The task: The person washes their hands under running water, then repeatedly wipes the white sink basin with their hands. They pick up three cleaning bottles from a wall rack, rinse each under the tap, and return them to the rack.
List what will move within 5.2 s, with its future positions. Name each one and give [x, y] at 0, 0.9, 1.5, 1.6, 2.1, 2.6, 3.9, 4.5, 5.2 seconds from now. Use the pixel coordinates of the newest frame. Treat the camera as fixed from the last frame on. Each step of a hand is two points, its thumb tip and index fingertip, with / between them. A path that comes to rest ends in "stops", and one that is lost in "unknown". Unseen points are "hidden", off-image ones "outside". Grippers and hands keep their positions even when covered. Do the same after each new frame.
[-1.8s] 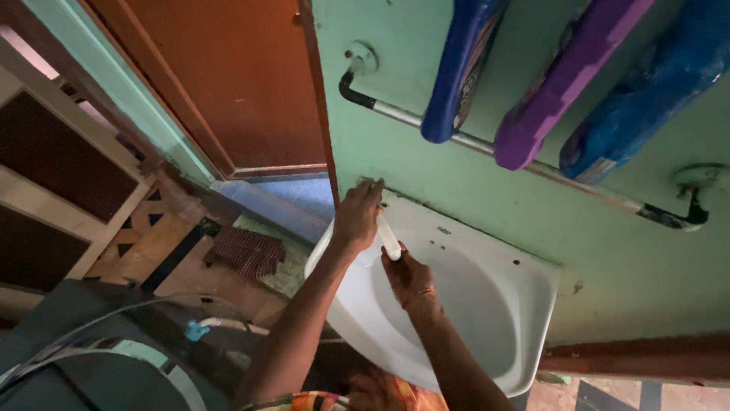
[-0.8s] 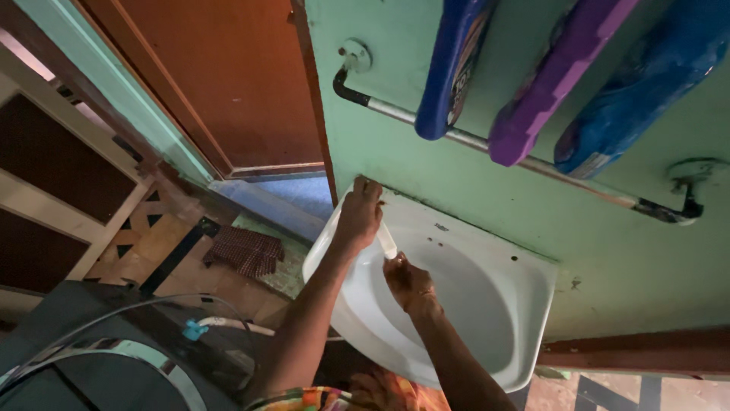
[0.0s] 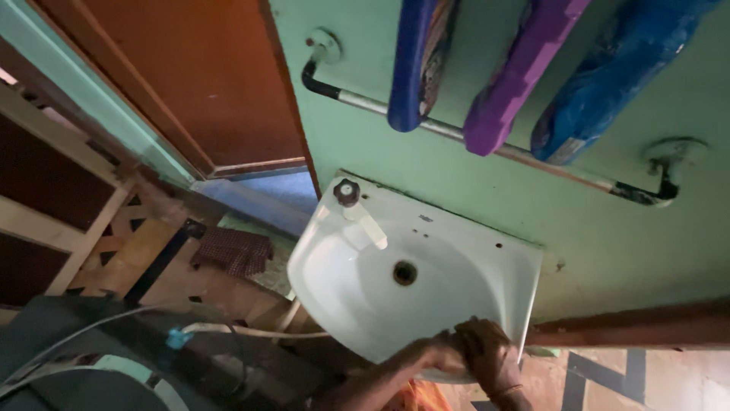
white tap with black knob: [359, 215] [359, 215] [359, 215] [359, 215] [359, 215] [359, 215] [359, 215] [359, 215] [378, 204]
left hand: [457, 388]/[454, 353] [386, 310]/[385, 271] [444, 368]/[447, 330] [409, 335]/[405, 299] [400, 337]/[394, 326] [338, 282]/[334, 229] [334, 281]/[333, 227] [335, 282]/[336, 227] [349, 281]/[358, 233]
right hand: [468, 337]/[465, 330] [475, 331]/[463, 321] [468, 333]/[461, 321] [466, 335]/[460, 323] [454, 340]/[456, 334] [366, 271]/[368, 269] [431, 254]/[409, 237] [389, 279]/[381, 258] [394, 236]/[388, 221]

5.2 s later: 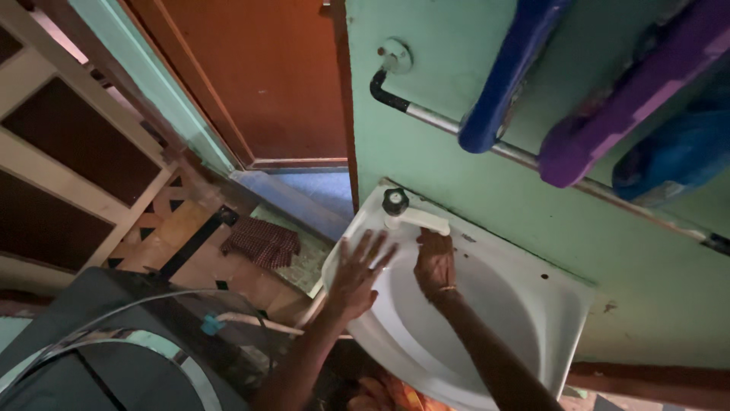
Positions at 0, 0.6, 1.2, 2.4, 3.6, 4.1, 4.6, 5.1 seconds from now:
left hand: [376, 292]/[389, 243] [426, 279]/[429, 225] [414, 253]/[425, 237] [406, 248]/[417, 228] [406, 247]/[416, 237] [406, 247]/[414, 240] [404, 250]/[416, 235] [403, 257]/[417, 241]
right hand: [425, 249]/[420, 233] [453, 289]/[467, 249] [445, 275]/[445, 242] [493, 313]/[496, 265] [503, 350]/[535, 310] [473, 385]/[475, 355] [485, 308]/[467, 280] [505, 293]/[477, 260]

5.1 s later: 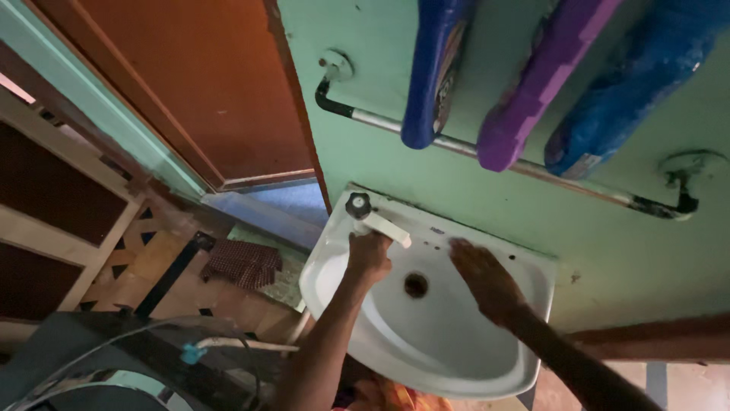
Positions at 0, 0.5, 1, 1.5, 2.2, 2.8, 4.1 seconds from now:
left hand: [381, 254]/[394, 238] [380, 256]/[395, 235] [358, 248]/[371, 229] [349, 256]/[352, 215] [354, 266]/[364, 234] [367, 264]/[382, 230] [451, 368]/[450, 339]
right hand: [479, 276]/[450, 248] [450, 264]/[423, 236] [405, 250]/[386, 214] [392, 242]/[372, 206] [389, 251]/[394, 246] [405, 239]/[401, 238] [563, 274]/[546, 251]

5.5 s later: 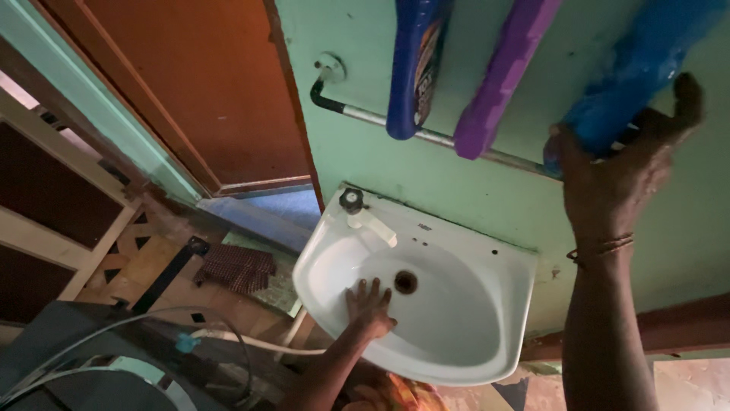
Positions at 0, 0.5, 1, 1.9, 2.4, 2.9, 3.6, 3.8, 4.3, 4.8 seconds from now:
translucent light blue cleaner bottle: [630, 82] [606, 106] stops
left hand: [394, 324]/[387, 288] [380, 284]/[366, 243] [383, 226]/[385, 224] [395, 219]/[381, 209] [394, 218]/[381, 209] [395, 218]/[381, 209] [389, 222]/[377, 213] stops
right hand: [575, 148]/[676, 97] [545, 253]/[562, 251] [406, 258]/[398, 257] [424, 272]/[429, 238] [419, 265]/[405, 233] [435, 275]/[449, 239] [466, 338]/[494, 293] [460, 331]/[488, 283] [465, 343]/[492, 308] [486, 301]/[482, 263]

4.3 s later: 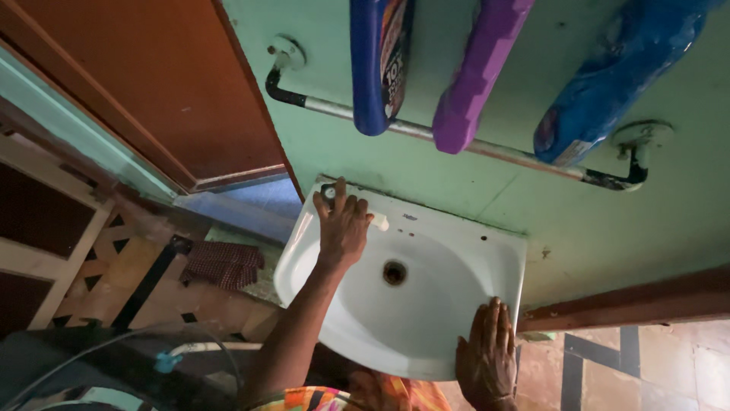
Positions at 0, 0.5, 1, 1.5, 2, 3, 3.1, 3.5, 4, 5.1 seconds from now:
left hand: [371, 216]/[360, 209] [373, 216]/[364, 210] [373, 217]/[364, 212] [374, 221]/[364, 214] [375, 221]/[364, 215] [342, 261]/[329, 213] [338, 274]/[325, 223] [339, 276]/[323, 224] [336, 290]/[319, 235] [327, 315]/[305, 267]
right hand: [458, 339]/[485, 302] [478, 293]/[472, 254] [416, 364]/[403, 334] [394, 359]/[374, 330] [416, 367]/[395, 336] [370, 338]/[364, 325] [369, 337]/[363, 325] [369, 335]/[363, 323] [373, 333]/[367, 324] [373, 333]/[368, 322]

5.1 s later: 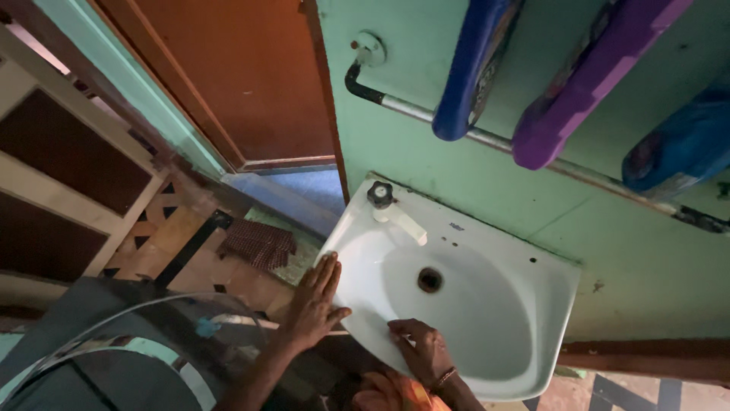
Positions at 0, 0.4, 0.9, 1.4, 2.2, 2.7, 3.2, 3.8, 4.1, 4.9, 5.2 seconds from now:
left hand: [351, 311]/[335, 261] [368, 279]/[358, 227] [358, 309]/[338, 252] [369, 288]/[350, 235] [370, 283]/[349, 235] [366, 279]/[357, 229] [357, 282]/[345, 236] [361, 297]/[354, 272] [412, 330]/[408, 295] [458, 376]/[453, 323] [395, 303]/[388, 254]
right hand: [396, 335]/[392, 324] [397, 335]/[392, 322] [397, 333]/[393, 322] [398, 336]/[394, 323] [415, 300]/[407, 295] [417, 233]/[406, 224] [379, 235]/[368, 231] [401, 248]/[389, 244] [425, 298]/[414, 295] [461, 300]/[451, 291] [461, 303]/[452, 296]

